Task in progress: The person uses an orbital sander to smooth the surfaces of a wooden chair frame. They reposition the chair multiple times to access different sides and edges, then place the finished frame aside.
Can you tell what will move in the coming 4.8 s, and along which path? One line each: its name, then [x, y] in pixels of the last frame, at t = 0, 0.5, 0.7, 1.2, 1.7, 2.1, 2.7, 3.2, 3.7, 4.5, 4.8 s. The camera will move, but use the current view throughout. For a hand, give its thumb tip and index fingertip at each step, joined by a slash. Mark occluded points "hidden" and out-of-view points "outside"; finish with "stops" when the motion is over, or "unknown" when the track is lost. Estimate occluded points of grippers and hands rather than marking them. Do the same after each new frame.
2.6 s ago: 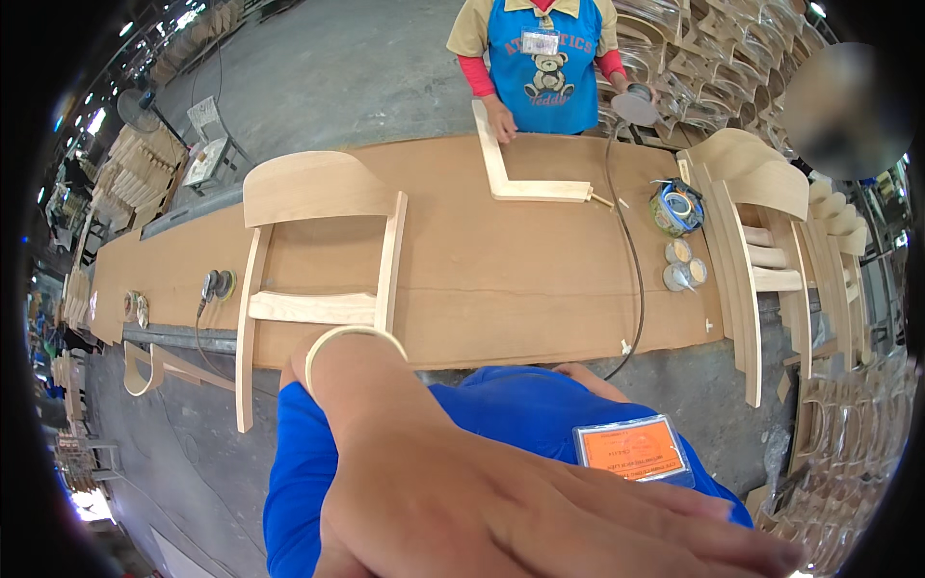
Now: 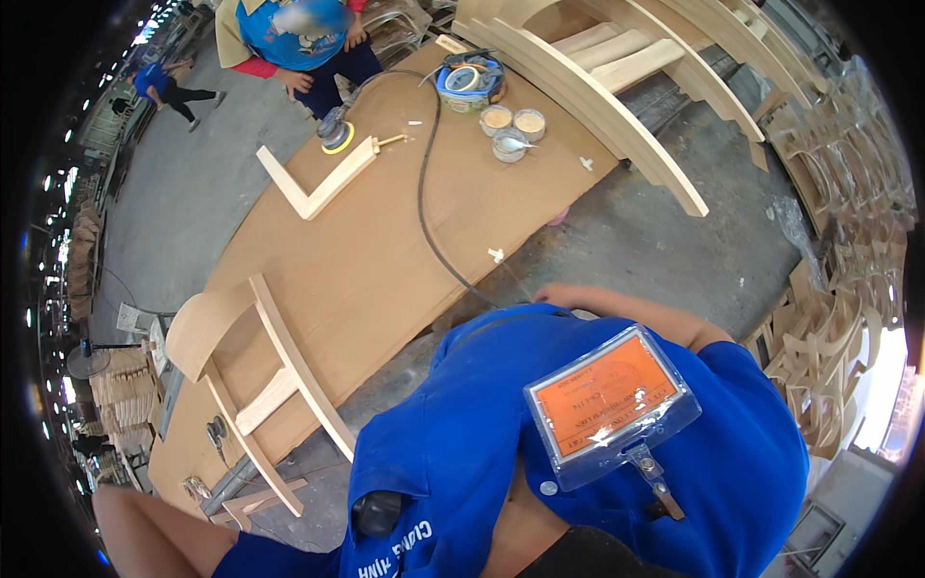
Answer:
right hand: [531, 313]/[535, 309] [520, 295]/[523, 293] [506, 285]/[509, 282] [512, 234]/[514, 227] [627, 71]/[634, 73] [619, 78]/[636, 87] [617, 87]/[627, 88] [618, 80]/[630, 85] [619, 79]/[631, 83] [615, 83]/[625, 85] [615, 84]/[620, 90]

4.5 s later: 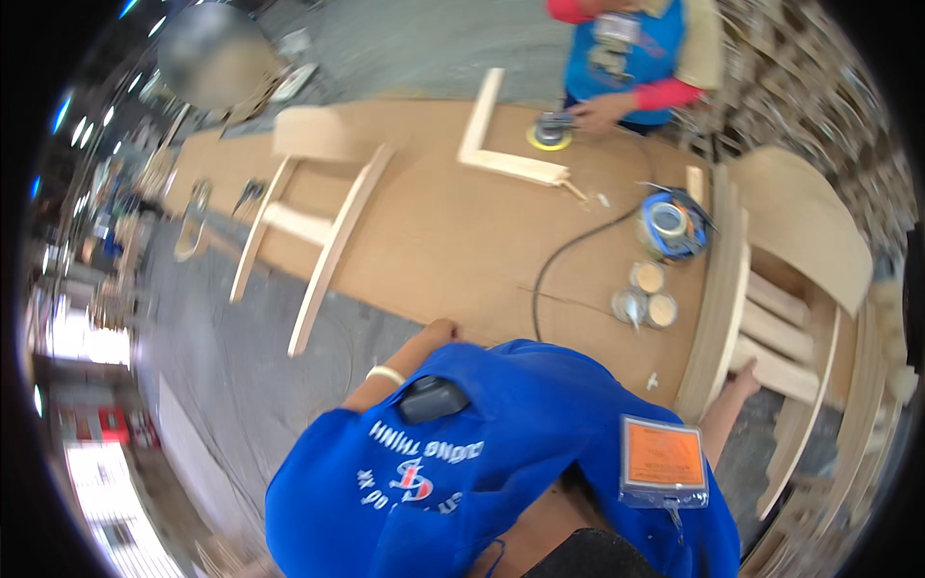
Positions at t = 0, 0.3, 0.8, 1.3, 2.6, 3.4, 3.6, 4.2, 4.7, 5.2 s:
wooden chair back frame: [775, 370] [775, 370] [775, 370] [775, 370] [774, 385] [762, 442] [762, 455] [702, 360] [422, 162] [378, 214]
left hand: [461, 342]/[452, 339] [443, 345]/[439, 341] [439, 334]/[437, 329] [452, 346]/[440, 344] [449, 354]/[440, 349] [555, 266]/[553, 263] [610, 242]/[617, 232] [415, 250]/[428, 234] [367, 274]/[372, 269] [312, 291]/[337, 293]
right hand: [749, 355]/[753, 363] [748, 355]/[746, 361] [756, 356]/[751, 355] [767, 362]/[755, 358] [767, 384]/[757, 381] [746, 447]/[746, 443] [733, 459]/[742, 458] [628, 421]/[668, 406] [459, 282]/[480, 255] [412, 259]/[421, 238]

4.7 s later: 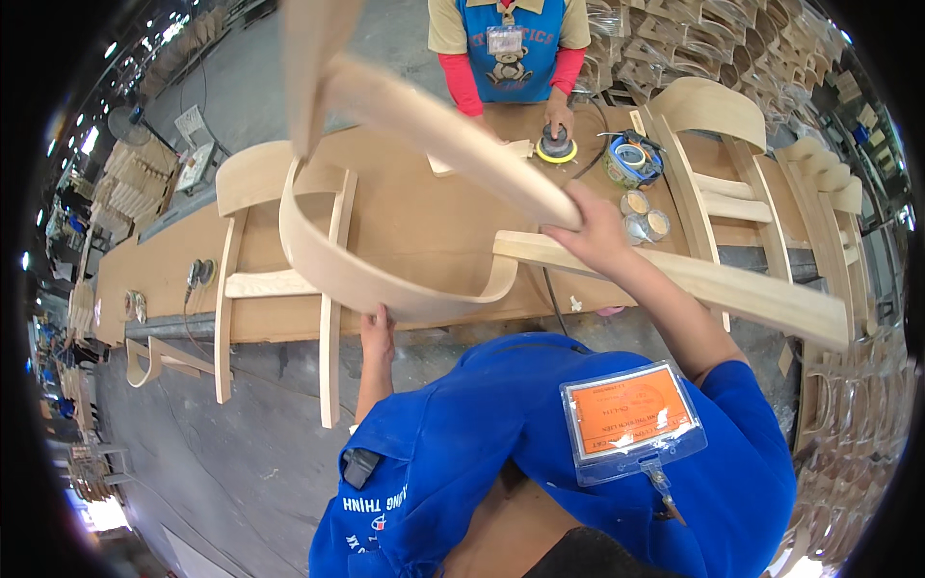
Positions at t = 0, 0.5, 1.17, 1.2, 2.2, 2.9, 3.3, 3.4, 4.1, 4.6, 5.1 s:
wooden chair back frame: [451, 142] [398, 216] [441, 258] [439, 253] [462, 203] [451, 213] [469, 209] [473, 208] [482, 216] [503, 217] [506, 216]
wooden chair back frame: [272, 283] [272, 283] [272, 283] [272, 283] [272, 283] [272, 283] [267, 287] [268, 286] [283, 280] [293, 267] [283, 268]
left hand: [378, 303]/[377, 298] [320, 344]/[342, 342] [190, 396]/[163, 317] [201, 414]/[168, 325] [234, 298]/[228, 269] [351, 356]/[328, 356] [354, 349]/[346, 356] [354, 349]/[346, 355] [369, 339]/[360, 345] [390, 315]/[375, 318] [358, 334]/[342, 332]
right hand: [547, 231]/[558, 200] [484, 229]/[489, 205] [504, 252]/[493, 223] [507, 250]/[495, 219] [612, 56]/[603, 49] [648, 64]/[637, 54] [660, 67]/[648, 54] [661, 69]/[649, 56] [675, 89]/[665, 75] [690, 108]/[680, 93] [690, 106]/[681, 90]

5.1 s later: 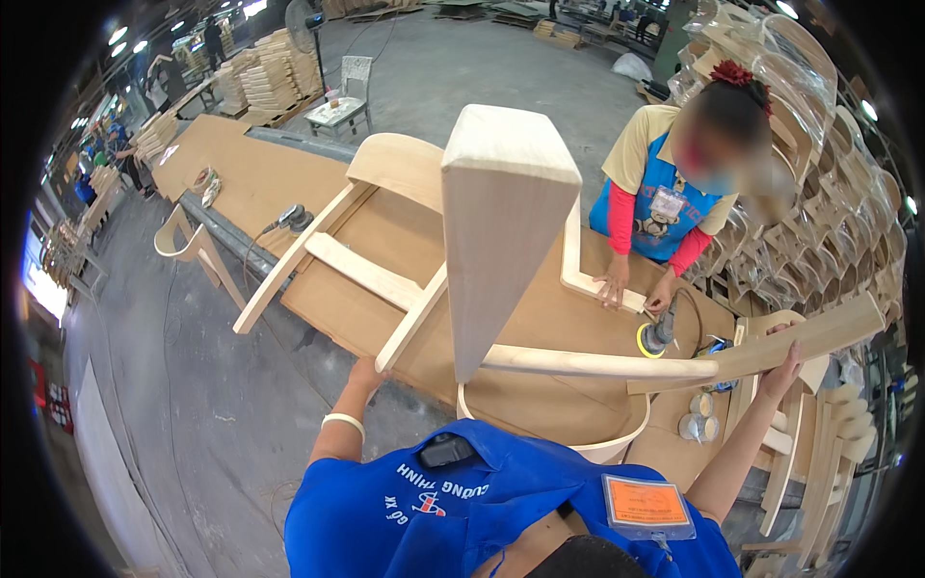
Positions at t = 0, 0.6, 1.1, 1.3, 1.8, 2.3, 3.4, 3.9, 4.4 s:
wooden chair back frame: [600, 364] [592, 365] [625, 370] [634, 367] [549, 320] [504, 315] [486, 353] [492, 362] [486, 336]
wooden chair back frame: [364, 272] [332, 252] [423, 274] stops
left hand: [391, 376]/[377, 364] [388, 349]/[371, 339] [387, 305]/[457, 257] [306, 331]/[385, 270] [208, 327]/[281, 259] [183, 348]/[259, 265] unknown
right hand: [793, 341]/[792, 323] [789, 341]/[788, 323] [760, 364]/[744, 333] [755, 337]/[740, 311] [670, 239]/[650, 228] [590, 379]/[592, 381] [588, 388]/[602, 386] [551, 413]/[560, 399] [552, 416]/[558, 395]

